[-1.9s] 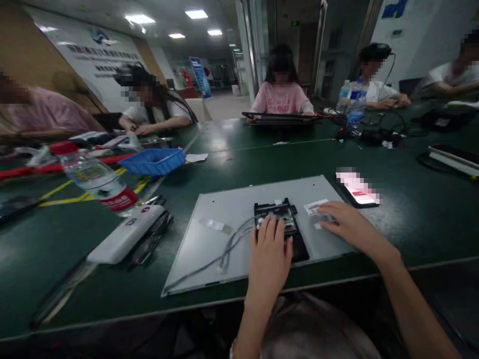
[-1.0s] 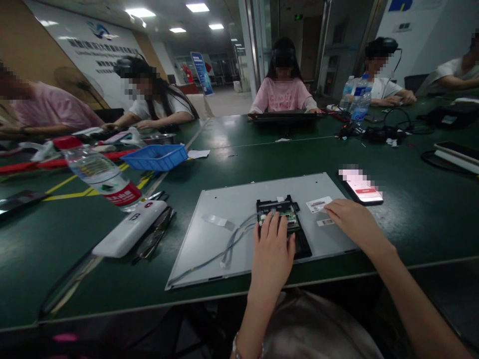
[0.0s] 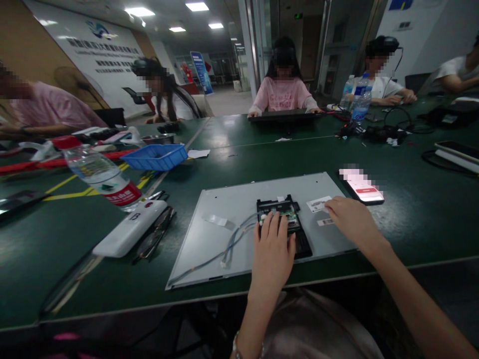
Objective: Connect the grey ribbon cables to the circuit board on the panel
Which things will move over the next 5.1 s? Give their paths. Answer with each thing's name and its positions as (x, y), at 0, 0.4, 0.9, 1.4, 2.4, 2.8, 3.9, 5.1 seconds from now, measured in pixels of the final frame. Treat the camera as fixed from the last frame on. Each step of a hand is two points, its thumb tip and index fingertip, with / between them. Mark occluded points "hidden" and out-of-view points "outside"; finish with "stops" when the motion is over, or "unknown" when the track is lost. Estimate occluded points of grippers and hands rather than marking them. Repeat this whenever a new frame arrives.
short translucent tape strip: (324, 206) (324, 209) (324, 207) (323, 204) (325, 207) (305, 220) (306, 218) (301, 216)
left hand: (292, 235)/(289, 218) (292, 236)/(289, 219) (291, 235)/(289, 219) (292, 236)/(289, 219) (291, 236)/(289, 219) (291, 238)/(290, 220) (308, 240)/(309, 226) (305, 240)/(301, 216)
right hand: (331, 208)/(327, 210) (325, 212)/(325, 209) (324, 211)/(327, 210) (328, 207)/(325, 211) (334, 212)/(328, 211) (319, 225)/(307, 221) (320, 222)/(310, 220) (308, 217)/(302, 221)

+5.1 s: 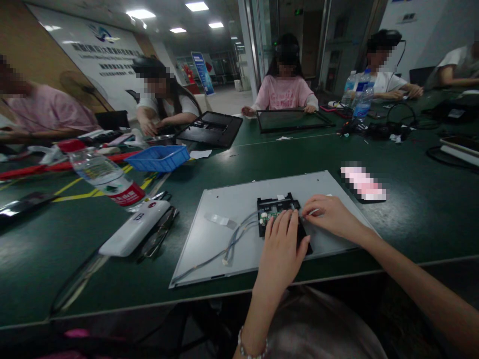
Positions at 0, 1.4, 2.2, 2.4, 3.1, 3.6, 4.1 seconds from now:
long translucent white tape strip: (222, 220) (222, 220) (217, 221) (221, 224) (233, 237) (238, 240) (238, 240)
left hand: (306, 239)/(302, 215) (300, 235)/(295, 213) (219, 223)/(213, 213) (230, 223)/(223, 213) (243, 246)/(246, 242) (238, 244)/(233, 227) (241, 242)/(240, 234)

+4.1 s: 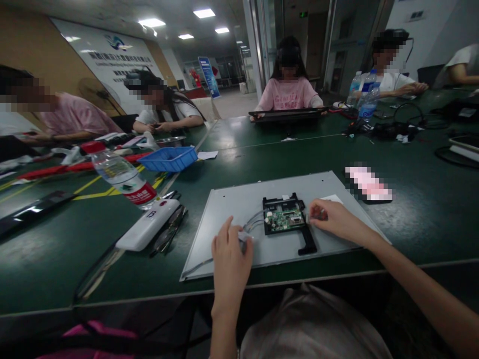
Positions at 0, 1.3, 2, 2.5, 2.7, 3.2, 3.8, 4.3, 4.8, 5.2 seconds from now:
long translucent white tape strip: (244, 236) (226, 219) (230, 214) stops
short translucent tape strip: (308, 214) hidden (327, 204) (327, 204) (327, 204) hidden hidden hidden (333, 199) (328, 201)
small translucent tape piece: (285, 196) (286, 196) (315, 179) (311, 182) (306, 184) (288, 184) (272, 197) stops
left hand: (248, 238)/(246, 230) (236, 218)/(233, 208) unknown
right hand: (313, 221)/(311, 218) (286, 199)/(282, 201) (318, 179)/(316, 182) (314, 181)/(312, 184) (309, 185)/(307, 186) (293, 186)/(287, 185) (276, 198)/(274, 201) (279, 194)/(272, 194) (337, 199)/(332, 192) (334, 207)/(328, 204)

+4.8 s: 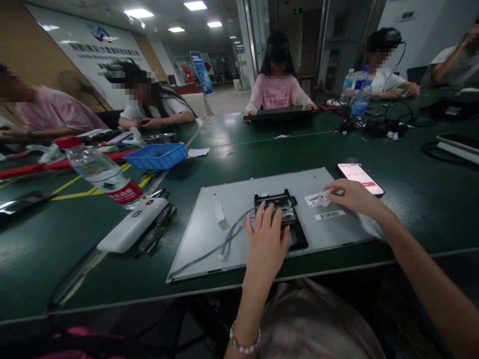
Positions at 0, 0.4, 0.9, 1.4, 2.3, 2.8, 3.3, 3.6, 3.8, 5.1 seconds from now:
long translucent white tape strip: (219, 212) (219, 212) (219, 212) (219, 212) (219, 212) (222, 217) (220, 218) (231, 226) (231, 227) (229, 222)
short translucent tape strip: (325, 196) (319, 198) (311, 202) (300, 212) stops
left hand: (285, 227)/(283, 211) (285, 228)/(283, 211) (286, 229)/(284, 211) (297, 231)/(299, 214) (302, 228)/(303, 216) (227, 222)/(226, 211) (219, 227)/(225, 224) (238, 244)/(243, 239) (234, 236)/(236, 231) (232, 233)/(240, 228)
right hand: (329, 196)/(324, 189) (326, 204)/(320, 201) (314, 204)/(312, 204) (301, 212)/(299, 213) (302, 212)/(297, 210) (301, 204)/(296, 205) (303, 207)/(297, 208) (303, 207)/(297, 208) (303, 207)/(297, 208) (304, 218)/(296, 209)

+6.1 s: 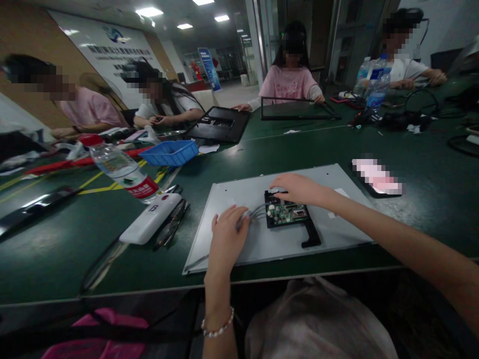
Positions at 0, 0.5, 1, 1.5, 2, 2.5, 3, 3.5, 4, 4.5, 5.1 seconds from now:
small translucent tape piece: (272, 190) (303, 173) (313, 179) (312, 180) (313, 181) (312, 179) (292, 178) (272, 190) stops
left hand: (247, 218)/(251, 211) (248, 218)/(252, 212) (249, 161)/(251, 160) (272, 200)/(278, 181) (268, 195)/(274, 194) (267, 195)/(273, 194) (267, 198)/(272, 193) (267, 198)/(273, 188) (268, 198)/(273, 192) (275, 192)/(277, 189) (274, 193)/(278, 193)
right hand: (276, 198)/(271, 193) (307, 177)/(300, 178) (318, 184)/(309, 180) (316, 183)/(310, 182) (315, 186)/(312, 181) (316, 180)/(312, 181) (296, 179)/(292, 180) (278, 193)/(271, 195) (289, 182)/(281, 182) (327, 189)/(322, 184) (329, 191)/(325, 190)

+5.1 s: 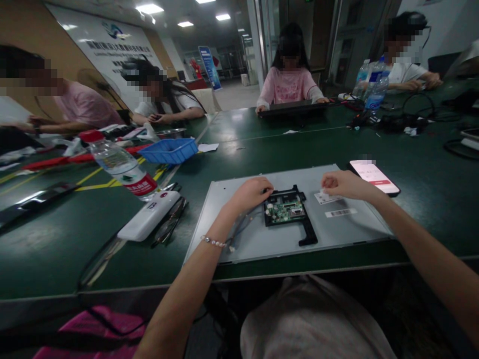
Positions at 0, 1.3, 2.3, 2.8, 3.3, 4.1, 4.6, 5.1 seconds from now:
long translucent white tape strip: (236, 212) (236, 212) (236, 212) (236, 212) (233, 209) (242, 218) (249, 224) (248, 224)
short translucent tape strip: (323, 191) (310, 207) stops
left hand: (272, 192)/(276, 192) (307, 219)/(311, 214) (306, 219)/(311, 213) (272, 193)/(277, 186) (234, 219)/(236, 214) (257, 228)/(253, 230) (245, 228)/(246, 225) (251, 228)/(245, 219)
right hand: (326, 190)/(322, 190) (312, 207)/(309, 206) (312, 204)/(308, 204) (311, 196)/(308, 196) (310, 196)/(308, 198) (311, 197)/(308, 199) (313, 195)/(310, 196) (313, 199)/(309, 201)

